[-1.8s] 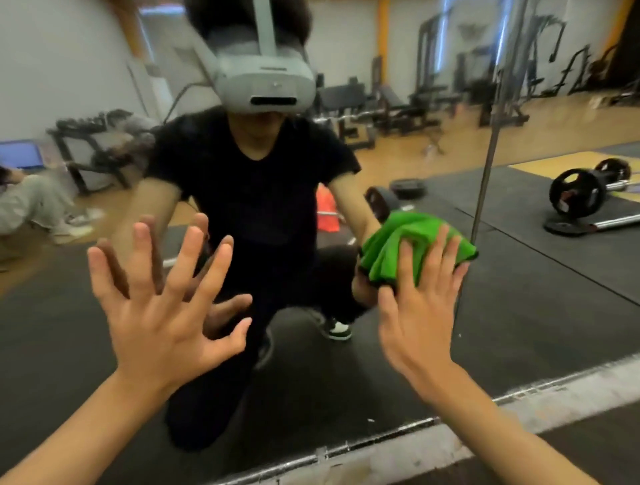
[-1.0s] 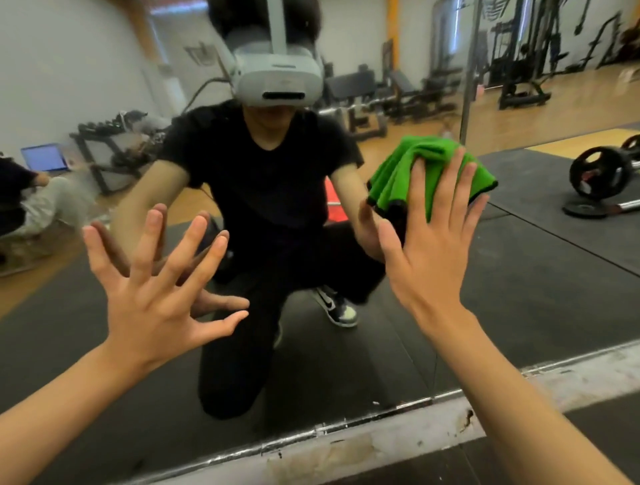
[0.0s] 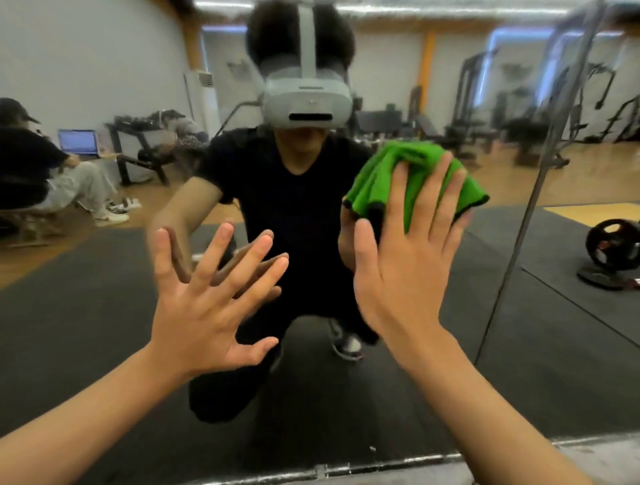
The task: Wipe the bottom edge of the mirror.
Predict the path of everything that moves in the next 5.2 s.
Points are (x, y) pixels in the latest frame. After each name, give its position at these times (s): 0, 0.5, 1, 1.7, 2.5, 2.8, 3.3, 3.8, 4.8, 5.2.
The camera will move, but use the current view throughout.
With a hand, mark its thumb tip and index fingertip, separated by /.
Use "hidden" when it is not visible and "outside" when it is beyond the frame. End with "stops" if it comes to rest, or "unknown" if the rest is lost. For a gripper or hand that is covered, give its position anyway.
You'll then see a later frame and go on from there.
green cloth with black trim: (412, 184) (364, 434) (324, 357) (342, 429) (410, 413) (414, 306) (401, 232) (343, 248) (466, 287) (434, 408)
left hand: (279, 319)/(278, 247) (274, 313)/(273, 246) (273, 322)/(276, 256) (271, 332)/(285, 268) (275, 335)/(292, 275) (276, 332)/(292, 275) (274, 334)/(293, 273) (271, 336)/(292, 275) (286, 351)/(311, 298) (290, 389)/(323, 338)
right hand: (367, 218)/(402, 164) (332, 453)/(343, 434) (290, 392)/(302, 350) (317, 467)/(325, 431) (383, 429)/(407, 407) (370, 337)/(409, 293) (369, 262)/(393, 216) (320, 289)/(322, 235) (428, 311)/(454, 273) (409, 421)/(430, 400)

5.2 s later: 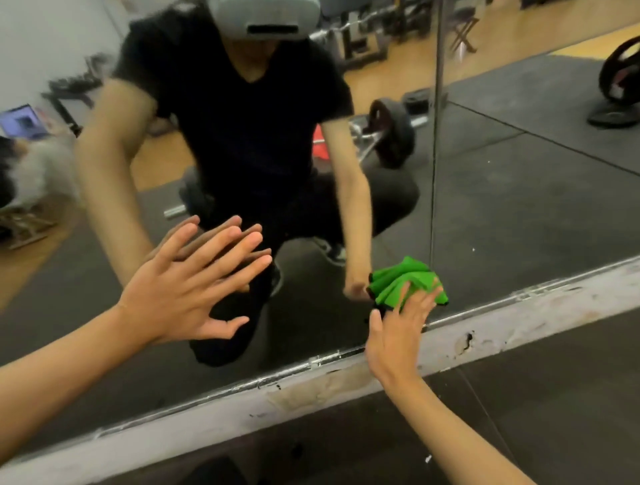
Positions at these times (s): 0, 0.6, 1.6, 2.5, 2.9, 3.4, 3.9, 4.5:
green cloth with black trim: (407, 284) (403, 305) (363, 155) (337, 292) (400, 305) (376, 314) (321, 121) (93, 116)
left hand: (245, 299)/(258, 240) (248, 301)/(259, 241) (250, 299)/(260, 238) (244, 312)/(261, 246) (185, 324)/(195, 276) (198, 340)/(201, 279) (201, 332)/(200, 277) (197, 334)/(197, 280)
right hand: (380, 301)/(404, 278) (373, 320)/(400, 302) (323, 205)/(347, 147) (310, 325)/(320, 290) (370, 326)/(399, 317) (347, 329)/(382, 318) (295, 159)/(333, 108) (83, 198)/(60, 126)

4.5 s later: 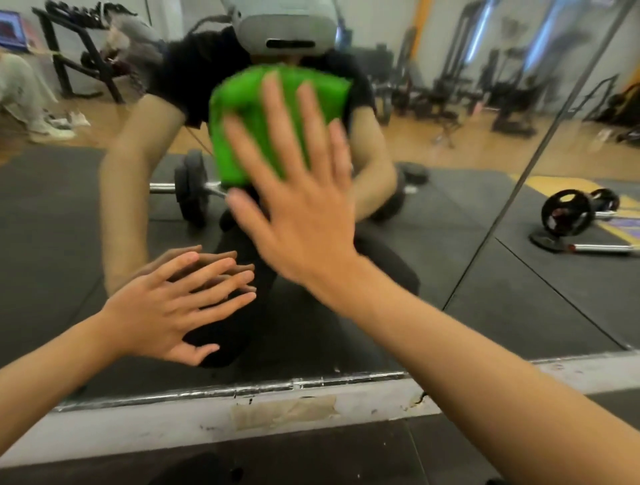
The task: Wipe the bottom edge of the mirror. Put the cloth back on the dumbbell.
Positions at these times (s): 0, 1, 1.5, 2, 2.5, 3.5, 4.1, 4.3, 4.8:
green cloth with black trim: (277, 120) (337, 236) (334, 239) (331, 245) (309, 286) outside hidden hidden hidden
left hand: (224, 328)/(251, 276) (225, 329)/(252, 277) (224, 328)/(251, 276) (225, 328)/(250, 274) (226, 347)/(232, 298) unknown
right hand: (235, 181)/(240, 114) (294, 276)/(311, 225) (285, 271)/(294, 217) (291, 278)/(295, 224) (278, 324)/(274, 268) unknown

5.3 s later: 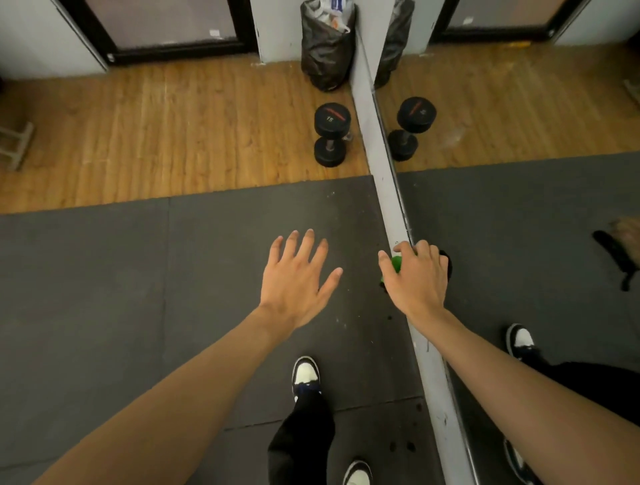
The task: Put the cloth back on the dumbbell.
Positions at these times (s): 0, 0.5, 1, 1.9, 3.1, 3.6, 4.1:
green cloth with black trim: (410, 264) (380, 122) (355, 44) (334, 79) (334, 73) (333, 104) (334, 112)
left hand: (338, 266)/(318, 243) (338, 104)/(328, 93) (328, 35)/(324, 42) (330, 80)/(332, 83) (332, 74)/(329, 67) (329, 90)/(326, 94) (332, 109)/(330, 98)
right hand: (385, 251)/(399, 253) (361, 110)/(381, 105) (347, 26)/(357, 32) (328, 86)/(337, 72) (339, 68)/(337, 66) (339, 101)/(341, 106) (334, 113)/(345, 103)

